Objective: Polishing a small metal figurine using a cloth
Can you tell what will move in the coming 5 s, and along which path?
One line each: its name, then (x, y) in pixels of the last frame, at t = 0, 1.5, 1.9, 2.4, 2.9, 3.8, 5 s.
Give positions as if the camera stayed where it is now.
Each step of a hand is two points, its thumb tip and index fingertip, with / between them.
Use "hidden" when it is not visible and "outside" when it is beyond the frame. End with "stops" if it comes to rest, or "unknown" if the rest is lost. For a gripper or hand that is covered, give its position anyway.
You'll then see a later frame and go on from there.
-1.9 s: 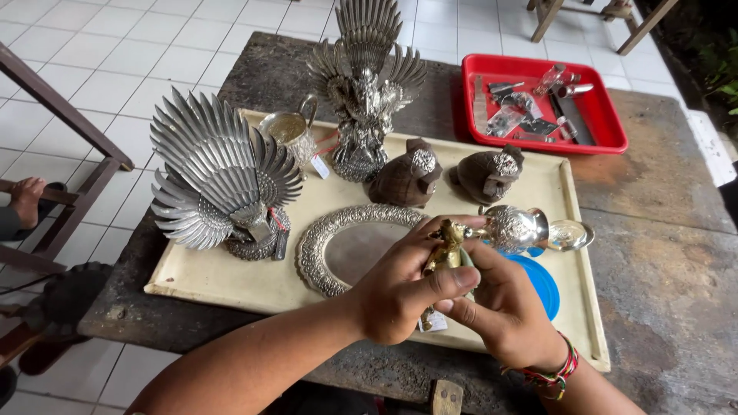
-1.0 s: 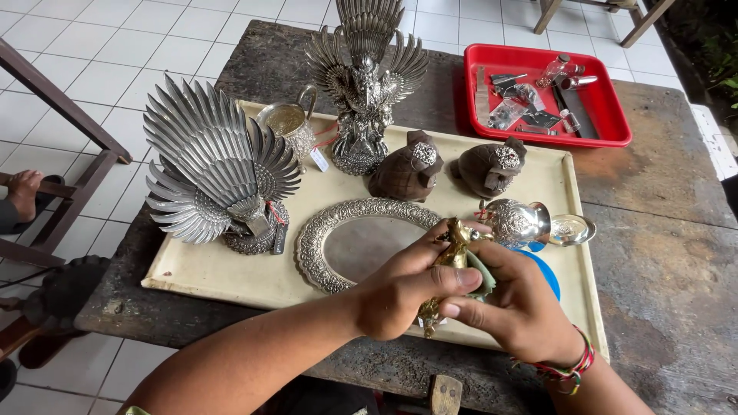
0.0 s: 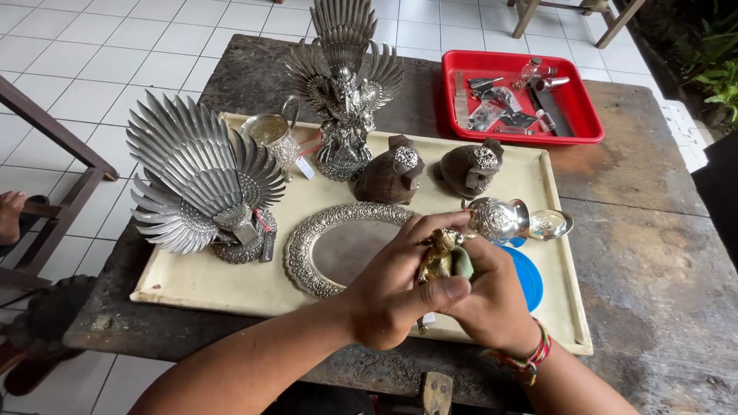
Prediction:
gold and silver bull figurine: (438, 261) (420, 254) (431, 261) (431, 258) (435, 248) (477, 239) (481, 242)
green polishing cloth: (461, 264) (437, 290) (432, 315) (437, 311) (430, 309) (459, 260) (464, 251)
left hand: (460, 285)/(468, 218) (436, 272)/(458, 214) (445, 288)/(470, 217) (444, 285)/(477, 236) (443, 272)/(463, 224) (446, 261)/(456, 225) (435, 227)/(421, 235)
right hand: (427, 290)/(442, 270) (425, 286)/(427, 241) (424, 298)/(420, 255) (435, 294)/(436, 260) (418, 298)/(424, 261) (456, 247)/(459, 217) (504, 243)/(461, 210)

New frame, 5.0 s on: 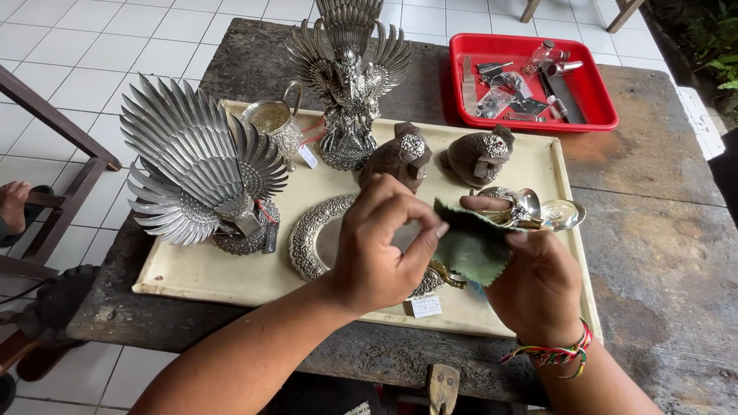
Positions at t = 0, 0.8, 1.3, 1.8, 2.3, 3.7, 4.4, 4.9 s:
gold and silver bull figurine: (490, 236) (485, 244) (487, 277) (529, 253) (502, 231) (513, 225) (501, 225) (490, 228)
green polishing cloth: (473, 246) (474, 259) (475, 266) (476, 258) (459, 237) (463, 247) (471, 249) (455, 260)
left hand: (442, 221)/(428, 229) (457, 255)/(486, 247) (480, 290)/(476, 292) (483, 280)/(469, 257) (465, 266)/(466, 249) (464, 267)/(464, 253) (453, 263)/(470, 243) (453, 261)/(451, 262)
right hand: (514, 238)/(469, 203) (514, 228)/(466, 206) (524, 249)/(470, 229) (621, 227)/(557, 223) (545, 230)/(522, 199) (517, 254)/(496, 194) (501, 245)/(478, 207) (468, 249)/(496, 246)

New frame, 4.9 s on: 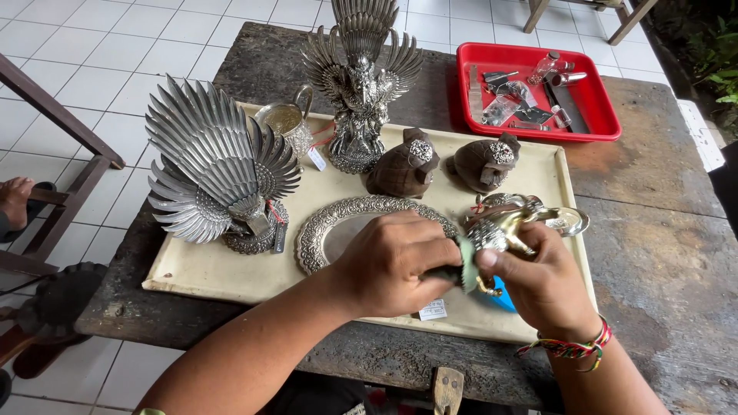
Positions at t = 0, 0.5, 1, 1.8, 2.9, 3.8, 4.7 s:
gold and silver bull figurine: (496, 234) (490, 235) (504, 228) (501, 229) (508, 225) (488, 234) (498, 233)
green polishing cloth: (462, 264) (467, 269) (478, 254) (469, 265) (473, 249) (460, 273) (472, 267)
left hand: (460, 265)/(459, 266) (469, 276)/(460, 271) (469, 260)/(477, 260) (470, 265)/(471, 263) (468, 255)/(470, 258) (472, 277)/(456, 266) (479, 271)/(456, 269)
right hand: (474, 254)/(501, 252) (472, 260)/(497, 255) (489, 245)/(507, 236) (484, 254)/(505, 248) (487, 238)/(511, 239) (466, 260)/(488, 254) (475, 251)/(501, 241)

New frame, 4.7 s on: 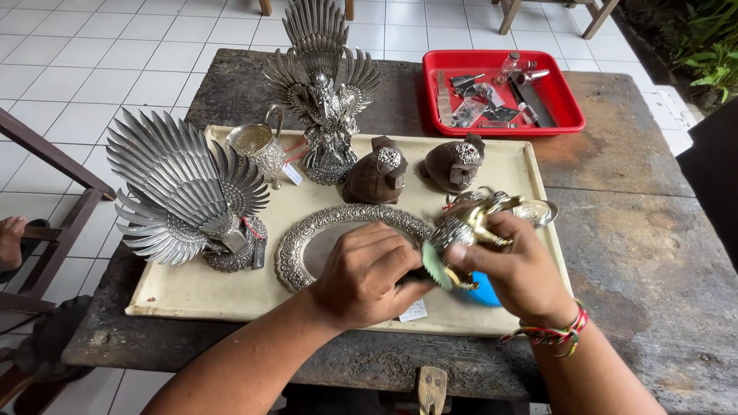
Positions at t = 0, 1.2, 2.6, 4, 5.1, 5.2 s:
green polishing cloth: (434, 265) (444, 259) (430, 281) (431, 270) (411, 269) (409, 258)
left hand: (441, 269)/(419, 269) (439, 266)/(438, 259) (447, 280)/(432, 265) (452, 283)/(432, 260) (445, 271)/(423, 189) (439, 267)/(416, 184)
right hand: (443, 250)/(468, 238) (452, 245)/(472, 237) (432, 260)/(450, 245) (451, 243)/(465, 232) (442, 255)/(459, 242) (443, 250)/(462, 241)

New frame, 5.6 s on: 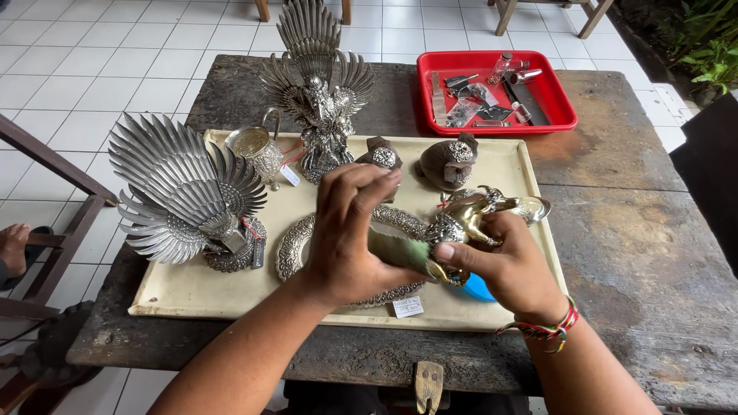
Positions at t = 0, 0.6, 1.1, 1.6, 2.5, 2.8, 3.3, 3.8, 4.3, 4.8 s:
gold and silver bull figurine: (454, 229) (446, 233) (456, 229) (439, 234) (452, 226) (441, 234) (455, 225) (439, 233) (447, 230) (454, 228)
green polishing cloth: (401, 252) (409, 267) (392, 250) (403, 267) (386, 248) (398, 263) (381, 244) (401, 270) (398, 263) (385, 249)
left hand: (435, 258)/(400, 173) (438, 254)/(410, 181) (437, 266)/(373, 164) (437, 266)/(399, 174) (427, 255)/(362, 155) (435, 272)/(383, 165) (428, 260)/(351, 151) (437, 258)/(398, 174) (438, 255)/(387, 167) (430, 256)/(363, 153)
right hand: (438, 246)/(459, 243) (420, 248)/(436, 242) (437, 249)/(461, 249) (423, 257)/(444, 256) (433, 246)/(430, 219) (427, 251)/(428, 219) (437, 246)/(435, 225) (423, 254)/(422, 227) (433, 252)/(433, 216) (438, 248)/(440, 215)

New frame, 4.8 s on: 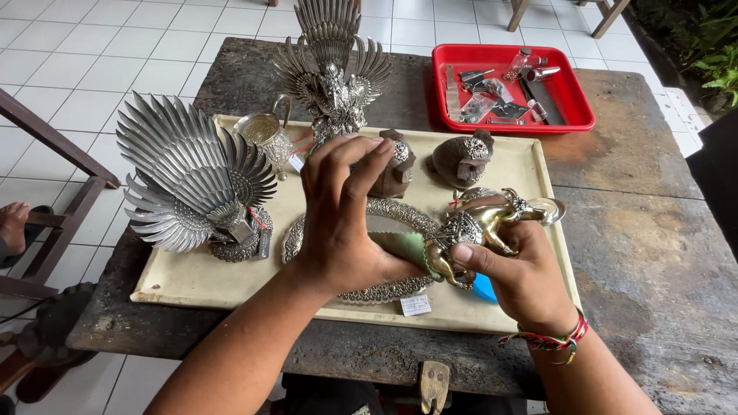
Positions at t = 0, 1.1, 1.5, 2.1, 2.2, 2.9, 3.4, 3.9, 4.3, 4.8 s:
gold and silver bull figurine: (472, 228) (448, 235) (453, 231) (482, 216) (483, 216) (465, 264) (451, 276) (450, 269) (438, 249) (443, 246)
green polishing cloth: (402, 248) (417, 275) (408, 265) (391, 225) (396, 228) (417, 229) (407, 228) (396, 227) (380, 216) (409, 213)
left hand: (448, 257)/(386, 147) (448, 268)/(451, 205) (430, 295)/(439, 185) (429, 232)/(398, 235) (417, 203)/(397, 223) (435, 218)/(437, 251) (419, 240)/(426, 250) (429, 259)/(434, 239) (419, 248)/(430, 220) (433, 277)/(436, 211)
right hand: (454, 248)/(456, 214) (427, 255)/(432, 243) (426, 249)/(441, 258) (469, 215)/(482, 224) (463, 221)/(475, 226) (427, 263)/(445, 229) (428, 283)/(427, 241) (430, 290)/(440, 243) (438, 308)/(443, 220) (448, 278)/(461, 227)

